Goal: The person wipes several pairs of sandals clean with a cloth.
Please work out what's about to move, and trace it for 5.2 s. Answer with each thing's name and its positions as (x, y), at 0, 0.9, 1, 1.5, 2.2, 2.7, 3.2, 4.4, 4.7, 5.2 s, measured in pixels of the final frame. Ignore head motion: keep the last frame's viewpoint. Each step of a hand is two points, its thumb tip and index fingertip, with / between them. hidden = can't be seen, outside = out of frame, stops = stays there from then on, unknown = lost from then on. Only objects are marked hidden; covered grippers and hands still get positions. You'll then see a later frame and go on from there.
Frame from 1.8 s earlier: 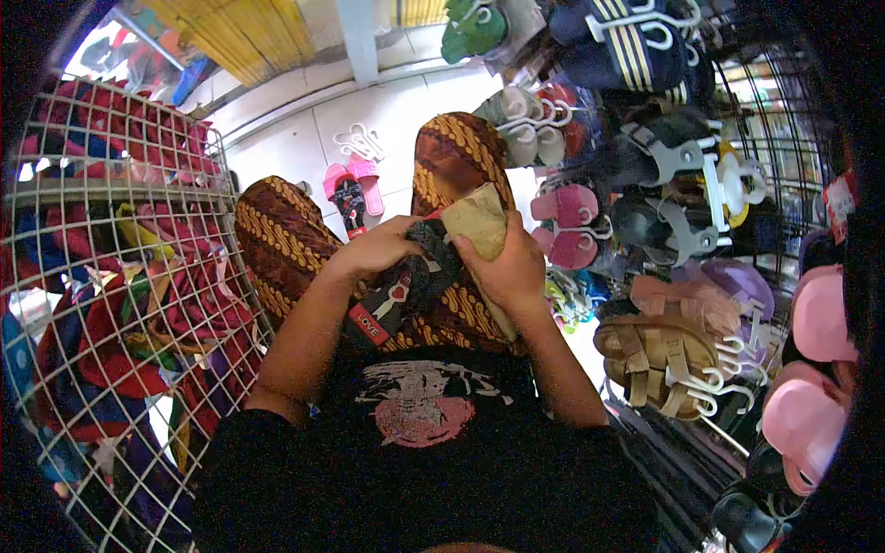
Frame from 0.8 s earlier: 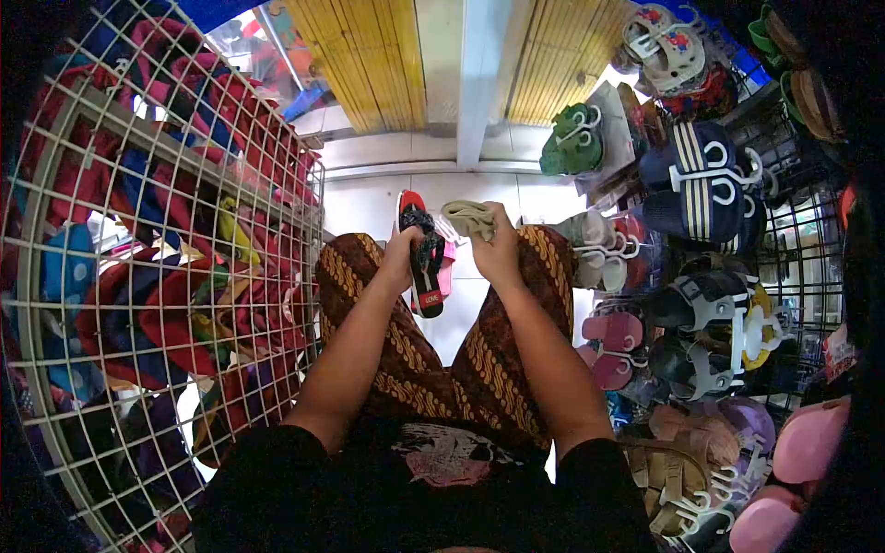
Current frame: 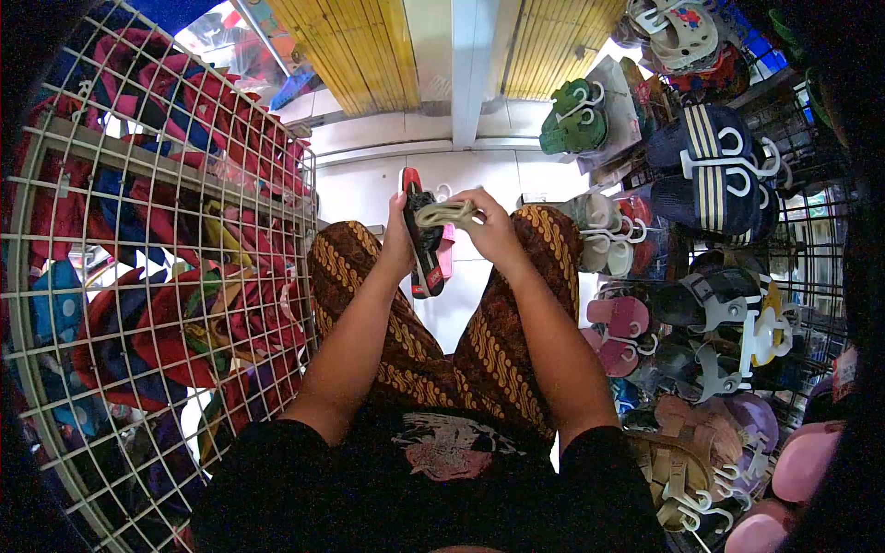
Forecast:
black and red LOVE sandal with white sole: (420, 235) (429, 240) (427, 247) (434, 246) (426, 234) (432, 240) (428, 240) (430, 243) (431, 245) (416, 231)
folded yellowish cloth: (445, 214) (455, 223) (437, 233) (442, 221) (438, 239) (453, 218) (445, 216) (446, 236) (440, 238) (482, 202)
left hand: (401, 190)/(429, 197) (416, 198)/(426, 190) (412, 200)/(424, 193) (414, 199)/(444, 209) (412, 197)/(441, 205) (414, 194)/(440, 201) (403, 191)/(435, 201) (417, 196)/(442, 205) (413, 195)/(444, 207) (365, 200)/(418, 189)
right hand: (459, 217)/(455, 199) (455, 233)/(457, 213) (448, 238)/(452, 218) (450, 232)/(459, 214) (450, 243)/(444, 231) (463, 223)/(462, 209) (460, 220)/(456, 210) (457, 227)/(454, 224) (458, 228)/(451, 224) (509, 185)/(518, 177)

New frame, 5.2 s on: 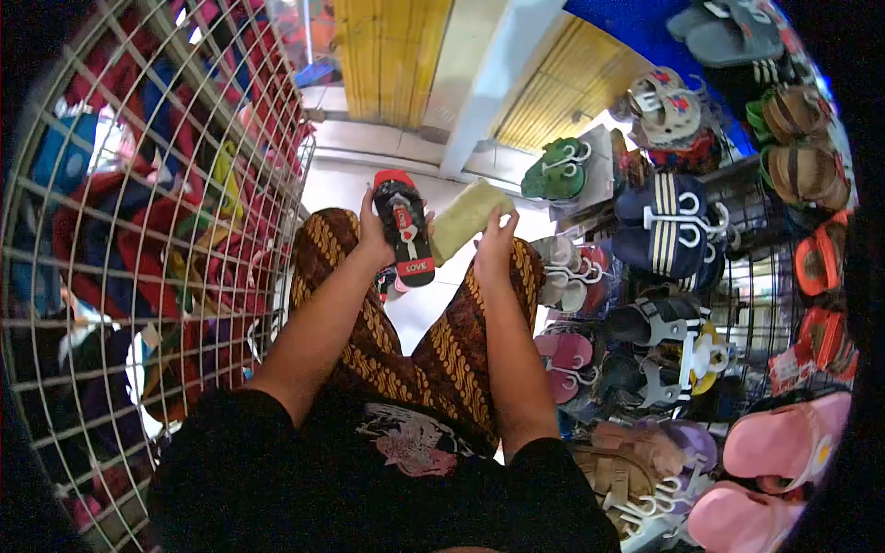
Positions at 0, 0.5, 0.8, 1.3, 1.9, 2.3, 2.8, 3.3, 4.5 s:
black and red LOVE sandal with white sole: (405, 228) (424, 263) (451, 320) (445, 309) (440, 316) (442, 318) (439, 320) (437, 323) (448, 353)
folded yellowish cloth: (467, 218) (514, 338) (511, 347) (477, 390) (473, 390) (487, 384) (463, 390) (490, 392) (486, 375)
left hand: (368, 189)/(417, 192) (394, 208)/(440, 227) (428, 269)/(463, 286) (414, 254)/(453, 247) (407, 253)/(447, 251) (415, 251)/(449, 251) (413, 255)/(448, 254) (426, 256)/(462, 262) (459, 277)/(488, 301)
right hand: (496, 208)/(503, 205) (524, 306)/(539, 287) (488, 376)/(529, 339) (471, 426)/(477, 389) (465, 417)/(473, 386) (472, 414)/(482, 385) (461, 419)/(465, 390) (480, 420)/(491, 391) (470, 400)/(482, 366)

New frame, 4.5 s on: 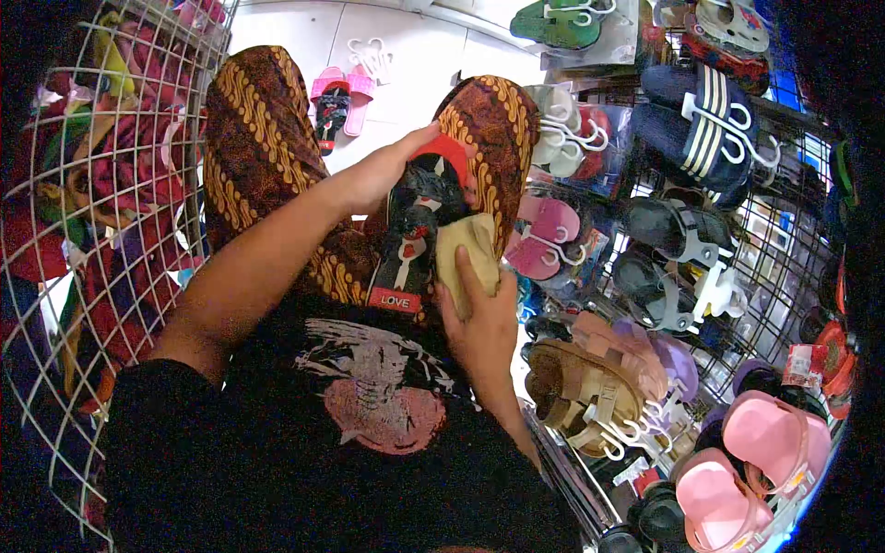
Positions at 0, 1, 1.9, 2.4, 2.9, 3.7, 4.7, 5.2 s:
black and red LOVE sandal with white sole: (416, 228) (424, 227) (417, 220) (413, 218) (417, 222) (418, 214) (421, 204) (412, 192)
folded yellowish cloth: (466, 259) (524, 162) (472, 103) (457, 96) (454, 107) (454, 118) (475, 108) (475, 125)
left hand: (434, 122)/(473, 157) (444, 129)/(476, 153) (430, 126)/(460, 143) (425, 108)/(450, 130) (427, 101)/(461, 134) (427, 103)/(468, 135) (415, 91)/(465, 123) (428, 109)/(440, 125)
right hand: (445, 290)/(462, 246) (524, 179)/(571, 148) (467, 116)/(504, 100) (449, 110)/(485, 82) (460, 109)/(491, 106) (463, 117)/(499, 115) (475, 111)/(508, 117) (482, 130)/(504, 132)

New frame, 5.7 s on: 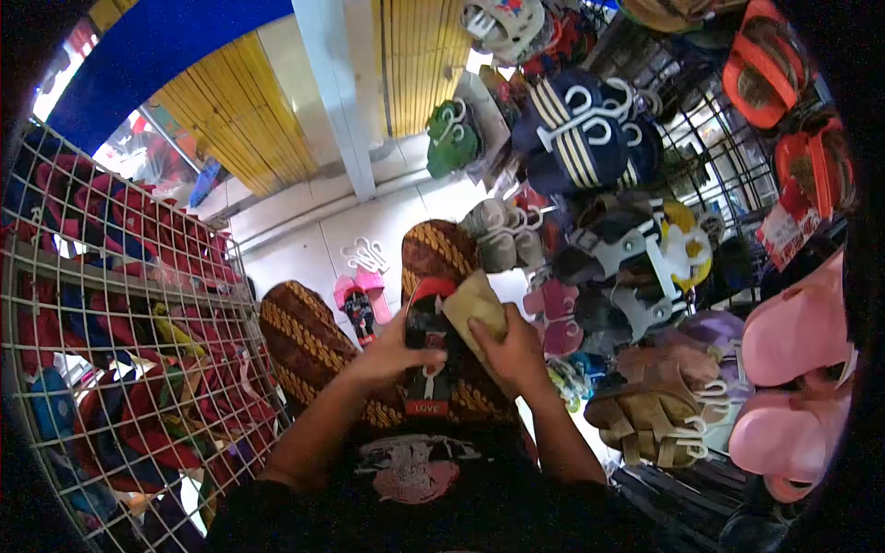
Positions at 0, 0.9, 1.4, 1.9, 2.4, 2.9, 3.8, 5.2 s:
black and red LOVE sandal with white sole: (429, 350) (425, 389) (439, 407) (456, 402) (443, 402) stops
folded yellowish cloth: (476, 312) (499, 349) (500, 370) (505, 360) (493, 357) (498, 366) (478, 346) (468, 313)
left hand: (446, 355)/(431, 299) (468, 358)/(452, 342) (466, 378)/(461, 363) (478, 377)/(466, 352) (470, 375)/(463, 351) (463, 373)/(467, 355) (463, 375)/(465, 353) (467, 374)/(457, 346)
right hand: (473, 324)/(494, 313) (489, 359)/(515, 345) (489, 380)/(520, 367) (496, 375)/(514, 345) (490, 374)/(487, 350) (495, 384)/(489, 359) (479, 362)/(471, 339) (466, 327)/(465, 306)

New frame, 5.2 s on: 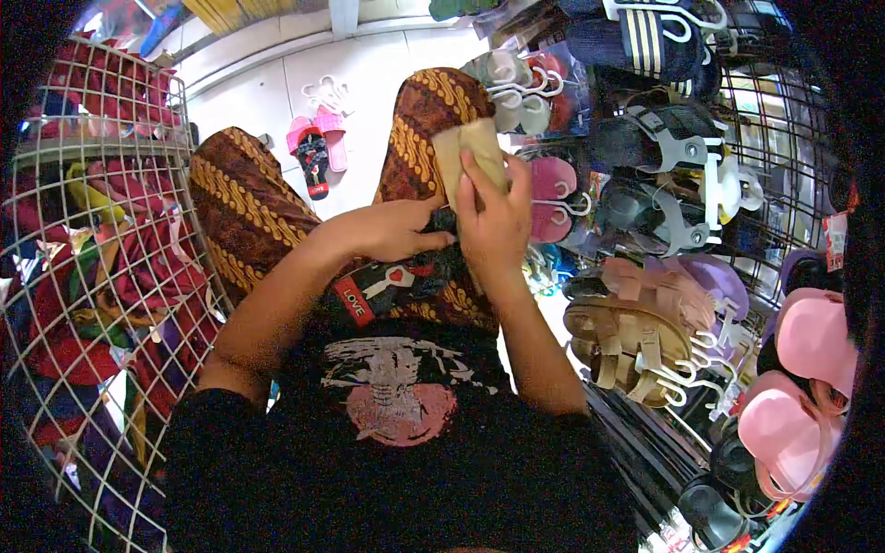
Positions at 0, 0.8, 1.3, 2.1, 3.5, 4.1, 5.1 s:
black and red LOVE sandal with white sole: (405, 271) (390, 238) (392, 211) (374, 195) (418, 260) stops
folded yellowish cloth: (470, 162) (500, 152) (483, 208) (473, 192) (443, 231) (478, 207) (470, 202)
left hand: (449, 242)/(438, 204) (402, 173)/(450, 175) (383, 155)/(416, 134) (368, 129)/(419, 119) (411, 173)/(431, 193) (418, 178)/(430, 202) (418, 172)/(428, 194)
right hand: (464, 180)/(468, 153) (575, 97)/(468, 61) (509, 176)/(484, 145) (477, 164)/(499, 124) (438, 275)/(437, 228) (466, 250)/(477, 204) (457, 246)/(468, 201)

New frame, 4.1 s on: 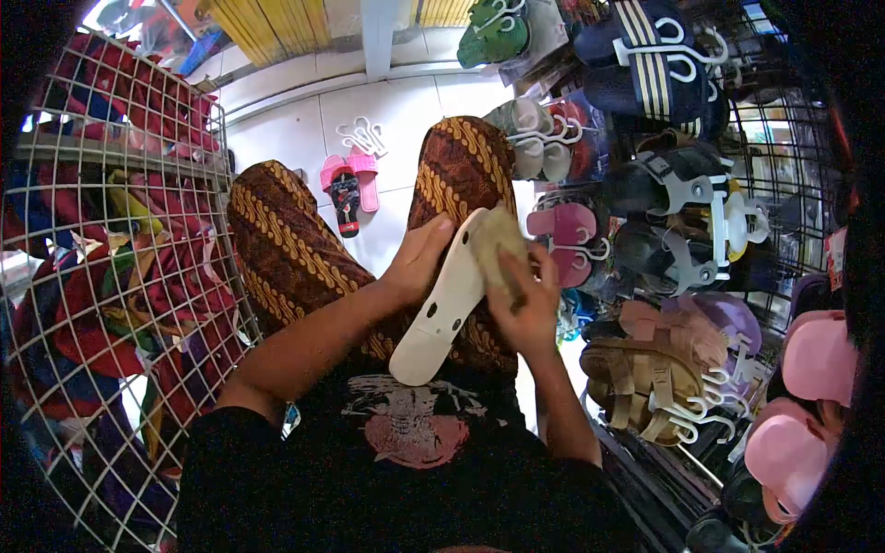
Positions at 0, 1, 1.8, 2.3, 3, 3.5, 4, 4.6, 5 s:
black and red LOVE sandal with white sole: (442, 297) (441, 293) (436, 294) (437, 293) (439, 295) (443, 295) (468, 277) (474, 282) (474, 284)
folded yellowish cloth: (499, 252) (492, 246) (455, 268) (491, 247) (468, 293) (476, 268) (545, 286) (541, 293) (529, 311)
left hand: (445, 223)/(456, 245) (445, 217)/(454, 238) (444, 224)/(455, 238) (445, 215)/(457, 233) (444, 216)/(452, 244) (452, 216)/(461, 215) (476, 241)/(478, 244) (492, 265)/(487, 259) (493, 271)/(487, 262)
right hand: (488, 292)/(499, 248) (479, 287)/(490, 246) (451, 310)/(468, 258) (470, 287)/(495, 239) (464, 326)/(471, 283) (460, 311)/(483, 260) (540, 289)/(547, 247) (536, 289)/(538, 252) (526, 310)/(509, 288)

